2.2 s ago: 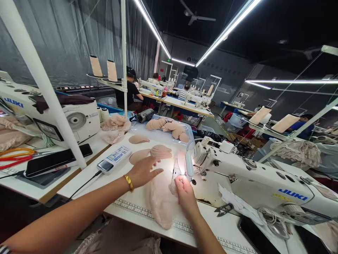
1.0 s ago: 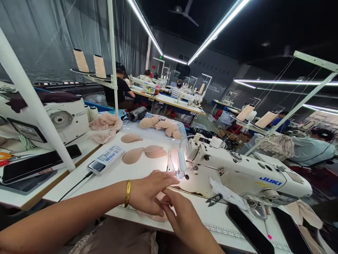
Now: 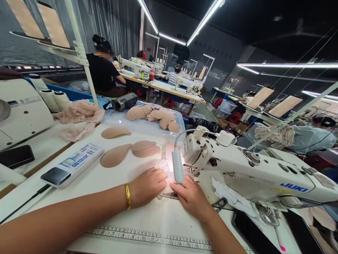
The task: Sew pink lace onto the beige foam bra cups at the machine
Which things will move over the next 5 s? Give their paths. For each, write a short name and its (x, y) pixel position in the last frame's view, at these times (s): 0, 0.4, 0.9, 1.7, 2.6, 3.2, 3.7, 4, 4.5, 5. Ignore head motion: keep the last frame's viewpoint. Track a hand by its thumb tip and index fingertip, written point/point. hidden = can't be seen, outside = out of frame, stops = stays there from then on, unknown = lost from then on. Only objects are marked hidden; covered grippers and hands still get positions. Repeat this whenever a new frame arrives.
pink lace piece: (148, 171) (148, 172) (150, 169) (163, 170) (138, 193) (127, 228) (134, 225) (138, 222) (155, 214) (166, 221)
beige foam bra cup: hidden hidden hidden hidden (143, 201) (132, 241) (139, 236) (143, 233) (160, 227) (171, 213)
left hand: (157, 185)/(157, 191) (160, 184)/(159, 190) (167, 185)/(162, 185) (167, 174)/(168, 176) (143, 231)/(150, 228) (121, 248)/(142, 207) (133, 206)/(143, 200) (139, 204)/(146, 199) outside/(166, 235) (154, 208)/(157, 209)
right hand: (179, 189)/(170, 187) (180, 188)/(171, 186) (180, 187)/(172, 185) (182, 186)/(175, 187) (153, 207)/(161, 186) (161, 226)/(167, 190) (150, 233)/(168, 195) (153, 229)/(169, 195) (166, 229)/(178, 192) (182, 187)/(173, 188)

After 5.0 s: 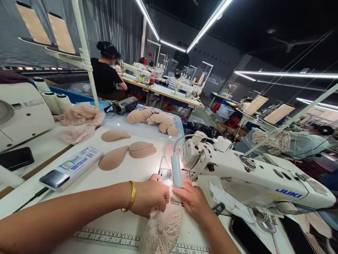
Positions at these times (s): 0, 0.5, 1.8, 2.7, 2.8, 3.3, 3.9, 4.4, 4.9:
pink lace piece: (164, 226) (174, 217) (169, 205) (168, 195) (168, 197) (166, 184) (168, 183) (171, 185) (171, 184)
beige foam bra cup: (169, 217) (177, 210) (170, 201) (169, 192) (169, 193) (167, 186) (169, 187) (172, 189) (172, 189)
left hand: (152, 212)/(155, 214) (161, 212)/(165, 214) (158, 194)/(159, 195) (156, 186)/(164, 188) (157, 188)/(164, 188) (162, 191)/(164, 184) (152, 211)/(157, 194) (159, 190)/(164, 195) (158, 181)/(162, 187)
right hand: (181, 191)/(171, 193) (182, 188)/(173, 189) (186, 192)/(176, 193) (190, 185)/(183, 178) (190, 186)/(184, 180) (177, 198)/(172, 187) (184, 193)/(183, 195) (184, 192)/(177, 193) (185, 186)/(176, 179)

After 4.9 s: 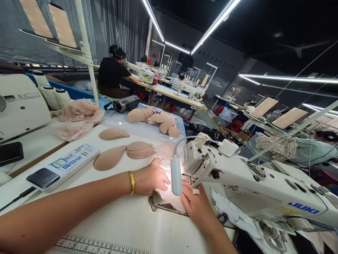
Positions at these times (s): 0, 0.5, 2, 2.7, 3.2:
pink lace piece: (170, 189) (169, 189) (169, 187) (164, 176) (163, 165)
beige foam bra cup: (171, 194) (170, 194) (172, 193) (165, 180) (164, 167)
left hand: (156, 184)/(160, 192) (158, 185)/(159, 191) (158, 186)/(161, 189) (161, 198)/(157, 200) (161, 183)/(161, 187)
right hand: (184, 192)/(175, 184) (184, 191)/(176, 184) (188, 190)/(184, 189) (182, 200)/(172, 202) (181, 194)/(174, 189)

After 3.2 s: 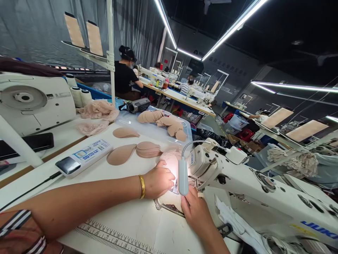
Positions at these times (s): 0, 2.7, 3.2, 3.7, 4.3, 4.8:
pink lace piece: hidden hidden (79, 115) (100, 142) (140, 229) (135, 220)
pink lace piece: hidden hidden (90, 116) (102, 135) (119, 237) (105, 204)
black thread snips: (224, 230) (224, 230) (224, 230) (224, 230) (175, 241) (176, 229)
left hand: (166, 183)/(166, 187) outside (106, 127)/(104, 122) (110, 108)/(117, 117) (147, 242)/(160, 193) (120, 188)/(138, 162)

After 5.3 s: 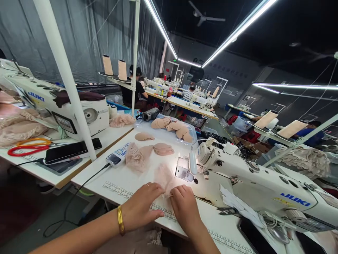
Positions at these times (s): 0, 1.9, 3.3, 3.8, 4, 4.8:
pink lace piece: (166, 180) hidden (165, 176) (160, 165) (163, 168) (166, 169)
beige foam bra cup: (144, 137) (146, 138) (175, 171) (175, 184) (175, 182) (174, 190)
left hand: (163, 214)/(168, 195) (156, 138)/(153, 137) (165, 174)/(167, 174) (172, 182)/(169, 181) (175, 182)/(172, 183) (178, 184)/(176, 185)

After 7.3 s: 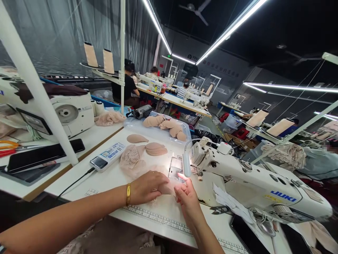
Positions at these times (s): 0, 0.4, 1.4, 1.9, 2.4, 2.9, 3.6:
pink lace piece: (165, 189) (163, 199) (170, 215) (173, 215) (176, 223) (178, 203) (180, 198)
beige foam bra cup: (168, 189) (167, 201) (174, 220) (176, 219) (182, 220) (181, 200) (182, 196)
left hand: (159, 190)/(168, 182) (160, 211)/(162, 225) (171, 197)/(176, 197) (175, 198)/(179, 198) (168, 223)/(170, 224) (169, 195)/(167, 194) (168, 192)/(169, 192)
right hand: (177, 185)/(178, 175) (179, 200)/(181, 189) (181, 218)/(189, 199) (181, 215)/(191, 198) (183, 205)/(182, 194) (188, 187)/(180, 184) (191, 186)/(180, 180)

